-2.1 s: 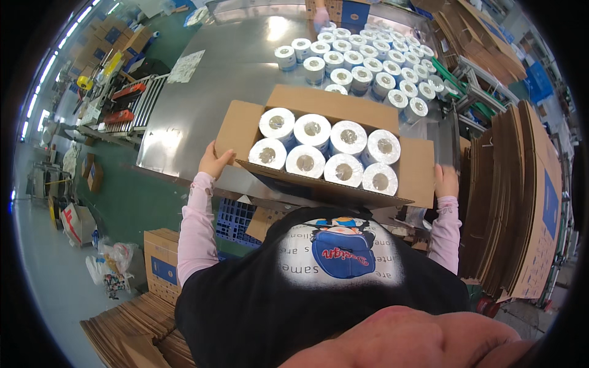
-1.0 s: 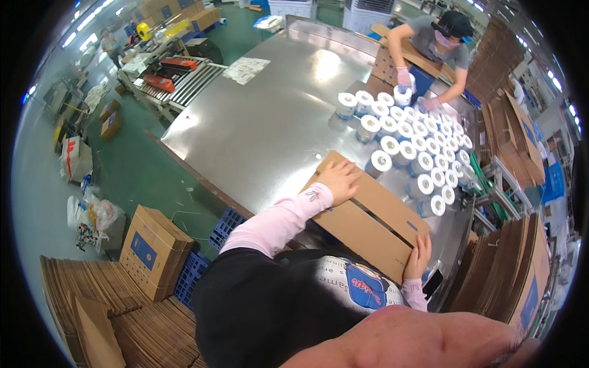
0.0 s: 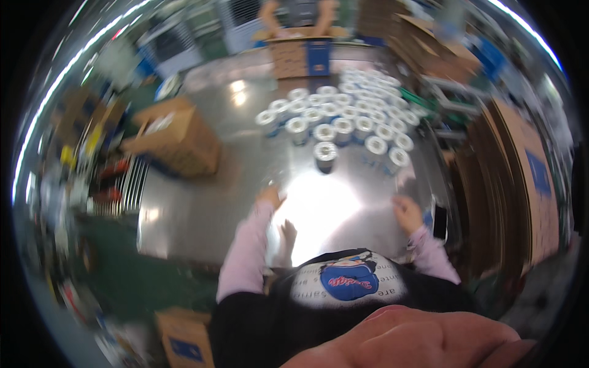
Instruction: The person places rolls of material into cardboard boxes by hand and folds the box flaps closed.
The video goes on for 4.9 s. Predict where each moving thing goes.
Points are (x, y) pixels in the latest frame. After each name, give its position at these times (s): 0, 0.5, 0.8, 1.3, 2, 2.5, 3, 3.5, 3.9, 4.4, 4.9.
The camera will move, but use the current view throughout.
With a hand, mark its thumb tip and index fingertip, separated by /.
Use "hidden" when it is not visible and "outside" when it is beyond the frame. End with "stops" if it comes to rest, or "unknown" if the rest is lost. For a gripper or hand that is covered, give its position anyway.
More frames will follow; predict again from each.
brown cardboard box with blue print: (532, 175) (535, 174) (534, 172) (396, 120) (324, 220) (333, 215) (356, 213) (353, 209) (379, 193) (381, 221) (355, 202)
left hand: (285, 195)/(277, 185) (295, 255)/(289, 251) (304, 254)/(297, 250) (292, 183)/(281, 167) (222, 163)/(188, 167) (189, 189)/(172, 182) (315, 254)/(291, 240) (250, 180)/(236, 173) (297, 234)/(304, 228) (360, 202)/(360, 181) (412, 236)/(401, 227)
right hand: (394, 208)/(394, 199) (520, 201)/(534, 195) (521, 204)/(521, 202) (471, 165)/(466, 150) (394, 167)/(383, 149) (388, 207)/(399, 213) (365, 220)/(366, 217) (388, 201)/(385, 175) (450, 177)/(441, 177) (418, 156)/(413, 148) (410, 162)/(398, 153)

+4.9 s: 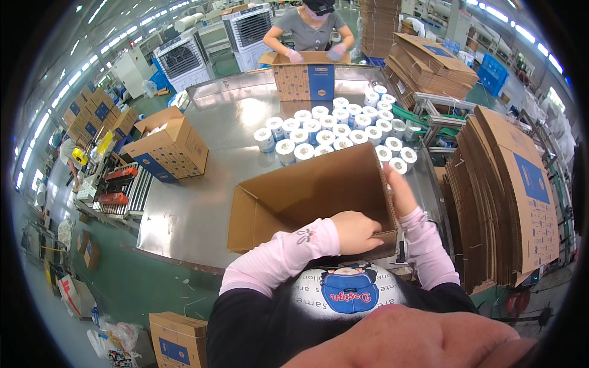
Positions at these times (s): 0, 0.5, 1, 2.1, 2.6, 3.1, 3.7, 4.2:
brown cardboard box with blue print: (313, 202) (330, 203) (337, 208) (335, 237) (333, 219) stops
pair of wrapped white rolls: hidden hidden hidden hidden (316, 189) (311, 184) (323, 229) (336, 240)
pair of wrapped white rolls: hidden hidden hidden (395, 172) (395, 172) (391, 190) (374, 207) (360, 226)
left hand: (381, 243)/(372, 235) (255, 188)/(245, 168) (263, 219)/(273, 218) (281, 201)/(269, 204) (330, 192)/(322, 182) (319, 174)/(314, 171) (330, 228)/(337, 217) (354, 245)/(358, 240)
right hand: (387, 174)/(377, 165) (397, 199)/(399, 172) (401, 216)/(403, 202) (359, 209)/(357, 199) (367, 182)/(366, 171) (389, 191)/(389, 186) (386, 211)/(378, 202) (385, 170)/(381, 164)

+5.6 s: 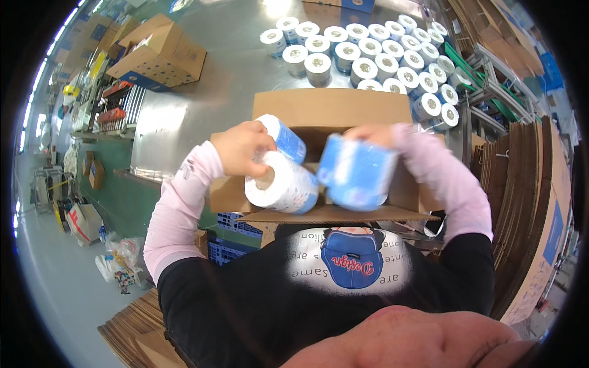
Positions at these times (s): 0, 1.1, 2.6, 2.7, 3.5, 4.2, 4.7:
pair of wrapped white rolls: (357, 171) (304, 184) hidden hidden hidden hidden hidden
pair of wrapped white rolls: hidden (376, 105) (259, 176) (260, 177) (263, 173) (267, 168) (267, 168)
pair of wrapped white rolls: hidden (443, 111) (298, 177) (298, 178) (294, 173) stops
pair of wrapped white rolls: hidden hidden (305, 62) (305, 62) (306, 67) (346, 68) (333, 175)
pair of wrapped white rolls: hidden hidden (444, 128) (444, 128) (443, 130) (442, 123) (369, 174)
left hand: (263, 172)/(271, 153) (373, 123)/(372, 110) (263, 188)/(271, 174) (266, 186)/(274, 171) (314, 72)/(305, 60) (329, 67)/(335, 59) (321, 187)/(335, 173)
right hand: (352, 153)/(343, 155) (403, 111)/(407, 99) (297, 194)/(285, 178) (299, 194)/(284, 177) (438, 136)/(442, 125) (454, 134)/(450, 124) (363, 187)/(357, 173)

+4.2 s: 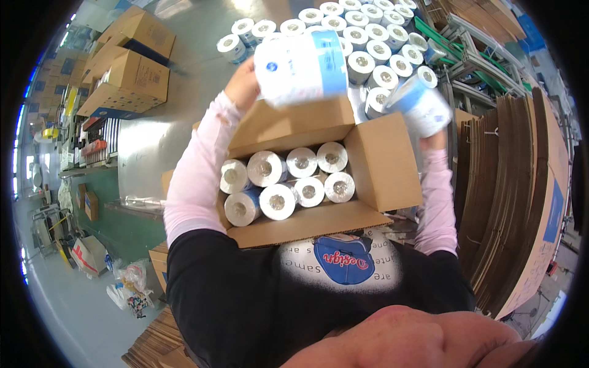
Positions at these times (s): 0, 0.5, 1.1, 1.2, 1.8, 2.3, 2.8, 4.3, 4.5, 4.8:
pair of wrapped white rolls: (299, 69) (306, 183) (301, 177) (301, 177) (301, 177) (301, 177) (301, 177) (301, 177) (301, 177) hidden
pair of wrapped white rolls: (419, 106) (343, 177) (338, 172) stops
pair of wrapped white rolls: hidden (311, 65) (311, 60) (307, 63) (314, 60) (216, 203) (215, 201) (216, 188) stops
pair of wrapped white rolls: hidden (389, 98) (381, 95) (378, 97) (377, 120) (358, 113) (261, 188) stops
pair of wrapped white rolls: hidden hidden hidden hidden hidden hidden hidden (326, 58) (325, 84) (295, 163)
pair of wrapped white rolls: hidden hidden hidden hidden hidden hidden hidden (390, 156) (412, 119) (378, 164)
left hand: (280, 73)/(286, 62) (295, 198)/(307, 181) (314, 71)/(310, 57) (311, 73)/(308, 60) (301, 63)/(290, 60) (206, 194)/(210, 177) (223, 164)/(227, 152) (328, 67)/(323, 55) (326, 86)/(336, 69) (284, 188)/(301, 165)
right hand: (434, 115)/(428, 104) (340, 190)/(332, 177) (387, 113)/(375, 97) (385, 113)/(372, 98) (371, 139)/(375, 133) (361, 99)/(346, 84) (313, 154)/(306, 128) (374, 163)/(378, 161) (421, 124)/(421, 117) (396, 155)/(383, 137)

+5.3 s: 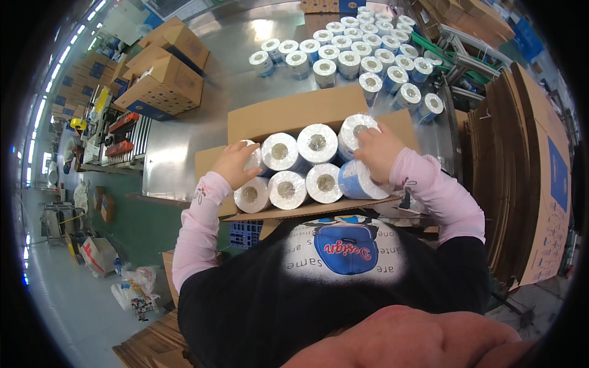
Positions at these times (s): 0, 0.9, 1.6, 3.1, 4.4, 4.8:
brown cardboard box with blue print: (304, 158) (302, 155) (305, 150) (302, 151) (157, 118) (157, 118)
left hand: (257, 171)/(257, 145) (214, 178)/(198, 171) (278, 154)/(264, 127) (270, 140)/(261, 123) (294, 203)/(291, 195) (286, 200)/(280, 194)
right hand: (373, 164)/(362, 158) (399, 132)/(398, 122) (327, 113)/(324, 93) (368, 150)/(374, 133) (507, 144)/(516, 137) (531, 200)/(546, 204)

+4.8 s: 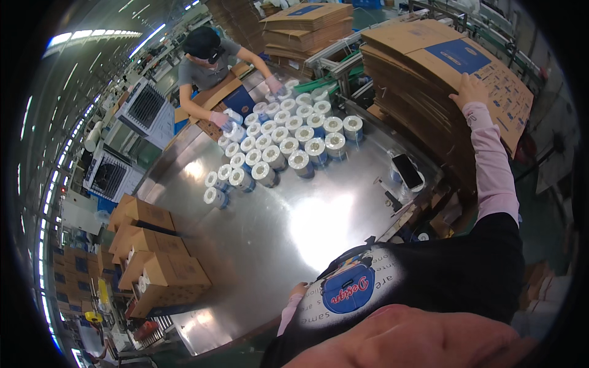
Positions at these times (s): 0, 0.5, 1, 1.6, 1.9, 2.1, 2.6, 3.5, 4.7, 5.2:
brown cardboard box with blue print: (457, 66) (340, 73) (258, 209) (280, 243) (282, 242) (274, 229) (283, 231) (289, 216) (301, 229) (331, 194)
left hand: (312, 284)/(305, 284) (293, 265)/(284, 262) (203, 250)/(176, 249) (201, 242)/(186, 234) (182, 259)/(167, 264) (205, 264)/(200, 267) (256, 267)/(245, 255) (228, 240)/(208, 232) (191, 265)/(189, 260) (279, 270)/(280, 265)
right hand: (457, 94)/(467, 80) (407, 102)/(393, 94) (309, 167)/(303, 158) (344, 220)/(321, 210) (349, 231)/(339, 227) (320, 214)/(336, 203) (303, 168)/(296, 167) (397, 173)/(403, 155) (322, 221)/(313, 182) (385, 134)/(379, 131)

